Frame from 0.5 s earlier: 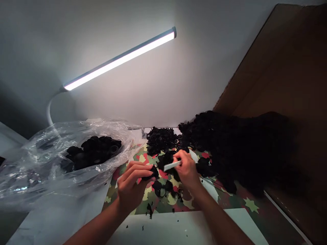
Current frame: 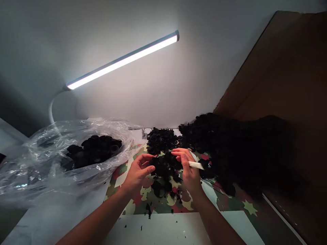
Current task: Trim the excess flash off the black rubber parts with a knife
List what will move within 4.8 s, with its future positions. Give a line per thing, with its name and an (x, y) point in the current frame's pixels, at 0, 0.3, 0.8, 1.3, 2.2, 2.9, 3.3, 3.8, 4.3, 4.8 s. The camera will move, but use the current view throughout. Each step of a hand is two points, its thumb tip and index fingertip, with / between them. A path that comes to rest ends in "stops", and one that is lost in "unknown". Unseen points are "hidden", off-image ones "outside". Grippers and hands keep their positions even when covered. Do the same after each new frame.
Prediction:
white-handled trimming knife: (193, 164) (192, 172) (165, 175) (177, 159) (189, 165) (183, 184) (179, 189) (194, 168) (183, 182) (176, 189)
round black rubber part: (155, 163) (158, 163) (156, 167) (155, 172) (151, 162) (152, 162) (153, 163) stops
left hand: (157, 166)/(153, 157) (156, 163)/(155, 156) (158, 172)/(158, 161) (156, 175)/(160, 165) (148, 157)/(154, 153) (153, 164)/(153, 159) (156, 164)/(155, 162) (152, 164)/(157, 163) (152, 162)/(156, 159) (154, 163)/(155, 161)
right hand: (183, 154)/(171, 155) (181, 161)/(169, 161) (166, 171)/(165, 175) (175, 162)/(178, 166) (187, 155)/(171, 165) (161, 171)/(162, 176) (162, 169)/(160, 173) (178, 155)/(177, 159) (160, 170)/(160, 177) (164, 164)/(159, 166)

